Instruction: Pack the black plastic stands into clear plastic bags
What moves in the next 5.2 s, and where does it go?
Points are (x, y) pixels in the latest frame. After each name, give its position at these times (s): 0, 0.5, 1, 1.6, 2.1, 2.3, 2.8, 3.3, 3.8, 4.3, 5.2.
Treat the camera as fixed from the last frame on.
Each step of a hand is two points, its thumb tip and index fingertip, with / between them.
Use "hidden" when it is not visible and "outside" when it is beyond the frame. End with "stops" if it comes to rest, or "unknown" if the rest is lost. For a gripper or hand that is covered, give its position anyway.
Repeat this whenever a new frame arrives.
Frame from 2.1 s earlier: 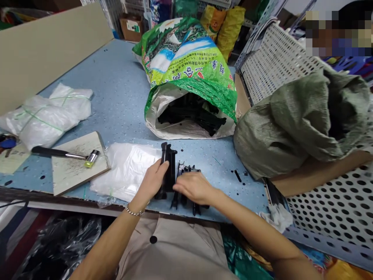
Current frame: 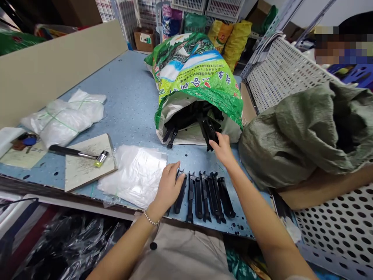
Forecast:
black plastic stand: (223, 198) (223, 198) (223, 198) (223, 198) (223, 198) (223, 198) (223, 198) (223, 198) (218, 189) (222, 177) (222, 177)
black plastic stand: (178, 194) (185, 171) stops
black plastic stand: (209, 132) (185, 165) (199, 154) outside hidden hidden hidden hidden hidden hidden hidden
black plastic stand: hidden hidden hidden hidden hidden hidden (186, 163) (171, 171) (172, 190) (169, 182) (156, 155)
left hand: (183, 174)/(181, 162) (186, 169)/(180, 157) (191, 166)/(184, 147) (181, 165)/(175, 152) (180, 170)/(176, 161) (178, 174)/(177, 166) (192, 164)/(183, 148) (177, 161)/(174, 156) (179, 182)/(171, 172) (163, 177)/(161, 167) (145, 170)/(138, 170)
right hand: (209, 143)/(210, 137) (192, 167)/(192, 161) (213, 174)/(216, 148) outside (296, 105)/(289, 95) (208, 124)/(210, 118) (199, 168)/(197, 168) (178, 190)/(181, 190) (213, 192)/(215, 177) (168, 208)/(170, 193) (160, 164)/(155, 166)

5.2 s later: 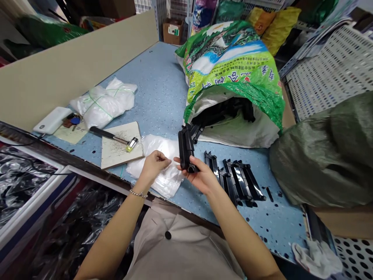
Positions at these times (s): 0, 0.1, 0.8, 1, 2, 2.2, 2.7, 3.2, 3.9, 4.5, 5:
black plastic stand: (212, 165) (212, 165) (212, 165) (212, 165) (212, 165) (212, 165) (212, 165) (212, 165) (202, 166) (186, 150) (181, 149)
black plastic stand: (186, 149) (184, 149) (185, 163) (188, 168) (175, 148) (184, 147) (170, 157) hidden hidden hidden hidden
left hand: (172, 162)/(165, 160) (173, 163)/(164, 160) (153, 162)/(161, 164) (161, 162)/(167, 160) (150, 158)/(154, 158) (150, 159)/(157, 148) (170, 190)/(184, 170) unknown
right hand: (190, 158)/(184, 159) (185, 156)/(182, 158) (191, 171)/(184, 182) (199, 171)/(188, 180) (179, 153)/(178, 156) (186, 158)/(180, 159) (171, 181)/(170, 170) (216, 179)/(220, 173) (210, 177)/(207, 170) (186, 163)/(185, 159) (181, 165)/(178, 160)

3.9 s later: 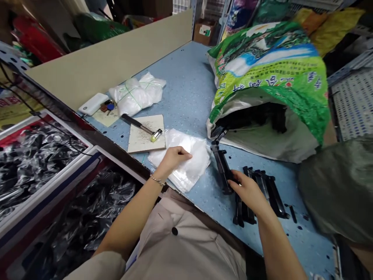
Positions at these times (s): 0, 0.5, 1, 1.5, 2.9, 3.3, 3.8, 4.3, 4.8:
black plastic stand: (244, 210) (244, 210) (244, 210) (244, 210) (244, 210) (237, 200) (217, 150) (204, 146) (205, 167)
black plastic stand: (223, 167) (227, 140) (221, 136) (211, 138) hidden hidden hidden hidden hidden
left hand: (192, 156)/(189, 158) (190, 154)/(188, 152) (188, 154)/(184, 156) (187, 154)/(180, 156) (139, 179)/(138, 180) (197, 159)/(197, 162) (192, 152)/(185, 154) (194, 156)/(192, 156) (179, 154)/(187, 143)
right hand: (229, 180)/(226, 172) (209, 160)/(208, 157) (204, 161)/(201, 156) (201, 160)/(200, 158) (249, 208)/(255, 210) (245, 211)/(245, 202) (214, 166)/(210, 165) (203, 160)/(200, 158) (208, 181)/(203, 181)

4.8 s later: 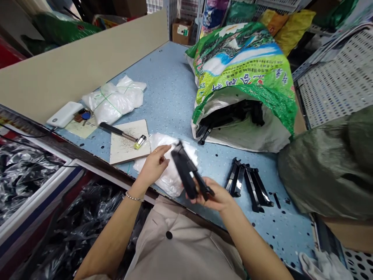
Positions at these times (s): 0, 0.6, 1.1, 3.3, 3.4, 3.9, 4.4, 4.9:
black plastic stand: (258, 187) (258, 187) (258, 187) (254, 187) (249, 184) (212, 166) (186, 149) (201, 151)
black plastic stand: (190, 171) (142, 181) hidden hidden hidden hidden hidden hidden
clear plastic bag: (170, 165) (142, 181) hidden hidden hidden hidden hidden hidden
left hand: (164, 160)/(171, 148) (139, 215)/(150, 198) (164, 172)/(161, 171) unknown
right hand: (194, 185)/(190, 185) (193, 193)/(188, 184) (231, 189)/(232, 185) (260, 198)/(259, 193) (253, 195)/(250, 192) (213, 179)/(207, 176) (188, 161)/(187, 161) (198, 167)/(194, 166)

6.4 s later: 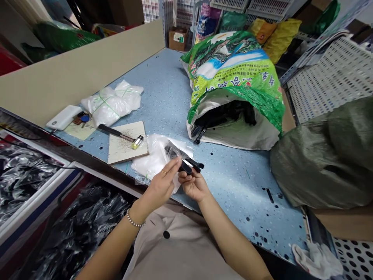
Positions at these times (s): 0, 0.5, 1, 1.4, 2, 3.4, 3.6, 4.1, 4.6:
black plastic stand: (183, 159) (123, 190) hidden hidden hidden hidden hidden hidden hidden
black plastic stand: (198, 132) (198, 132) (202, 133) (212, 164) (222, 166) (240, 187) stops
black plastic stand: hidden hidden hidden hidden hidden (204, 160) (204, 167) (216, 183) (216, 183)
black plastic stand: hidden hidden hidden hidden hidden (215, 113) (215, 113) (209, 115) (208, 120)
clear plastic bag: (174, 156) (123, 190) hidden hidden hidden hidden hidden hidden hidden
left hand: (169, 179)/(180, 161) (123, 205)/(129, 190) (129, 194)/(130, 196) (211, 160)/(214, 160) (214, 155)/(215, 169) (209, 150)/(206, 150) (209, 159)/(208, 160) (210, 166)/(208, 157) (204, 155)/(197, 144)
right hand: (187, 168)/(179, 171) (181, 169)/(177, 165) (198, 140)/(199, 138) (214, 182)/(206, 185) (218, 184)/(219, 187) (208, 176)/(210, 180) (209, 150)/(209, 156) (213, 125)/(210, 124) (206, 131)/(206, 125)

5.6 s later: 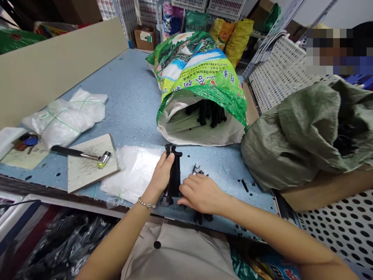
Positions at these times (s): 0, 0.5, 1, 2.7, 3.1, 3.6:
black plastic stand: (172, 174) (180, 184) (202, 202) stops
black plastic stand: hidden hidden (189, 154) (190, 193) (190, 197) (190, 197)
black plastic stand: hidden hidden hidden hidden (204, 144) (180, 179)
left hand: (175, 155)/(177, 154) (181, 167)/(178, 162) (181, 147)/(188, 148) (186, 179)/(184, 167) (192, 162)/(190, 151) (184, 164)/(184, 161)
right hand: (178, 197)/(184, 192) (192, 130)/(195, 131) (199, 153)/(195, 164) (216, 118)/(218, 112) (216, 154)/(206, 147) (198, 181)/(190, 170)

